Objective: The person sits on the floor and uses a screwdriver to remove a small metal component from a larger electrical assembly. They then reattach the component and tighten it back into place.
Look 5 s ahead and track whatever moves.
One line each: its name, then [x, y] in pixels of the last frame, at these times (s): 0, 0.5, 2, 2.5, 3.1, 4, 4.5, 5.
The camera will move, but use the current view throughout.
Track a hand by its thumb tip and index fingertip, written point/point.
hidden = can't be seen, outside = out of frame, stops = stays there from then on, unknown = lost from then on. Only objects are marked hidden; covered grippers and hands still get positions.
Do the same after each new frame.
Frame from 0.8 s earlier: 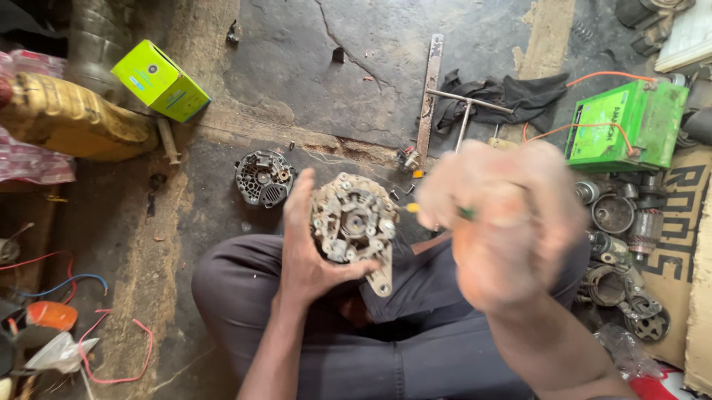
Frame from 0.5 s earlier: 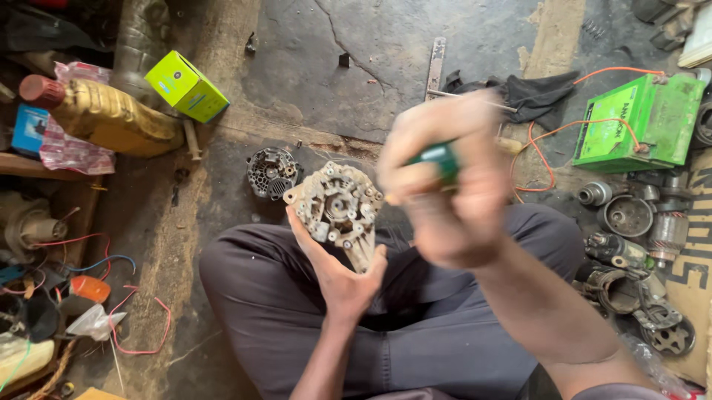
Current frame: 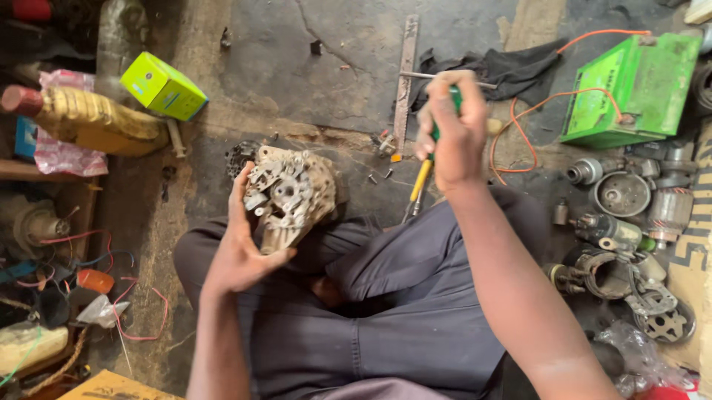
green-handled screwdriver: [433, 147] [424, 154] [346, 224] [362, 153] [364, 173] [519, 173] [524, 158] [510, 144]
left hand: [292, 253]/[243, 165] [280, 250]/[232, 160] [295, 240]/[237, 194] [299, 241]/[241, 195] [303, 248]/[239, 191] [299, 250]/[245, 186] [303, 243]/[250, 186] [297, 232]/[255, 189]
right hand: [437, 84]/[434, 93] [428, 90]/[426, 98] [290, 222]/[298, 215] [351, 175]/[362, 196] [333, 215]/[367, 206] [500, 170]/[477, 200] [511, 154]/[483, 182] [484, 149]/[468, 177]

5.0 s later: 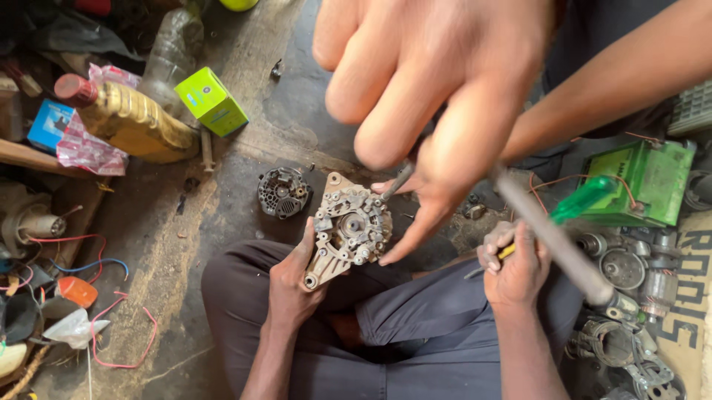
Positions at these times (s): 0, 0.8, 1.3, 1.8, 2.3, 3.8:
metal alternator assembly: [349, 228] [351, 224] [356, 227] [355, 225] [355, 221] [385, 215]
green-handled screwdriver: [551, 220] [422, 204] [416, 200] [411, 196] [406, 192] [450, 182]
left hand: [338, 264]/[311, 217] [338, 248]/[315, 219] [348, 257]/[320, 219] [346, 254]/[318, 215] [344, 255]/[316, 216] [348, 271]/[307, 218]
right hand: [528, 220]/[507, 240] [404, 195]/[394, 200] [391, 196]/[382, 195] [394, 199]/[387, 192] [394, 196]/[385, 198] [451, 190]/[439, 168]

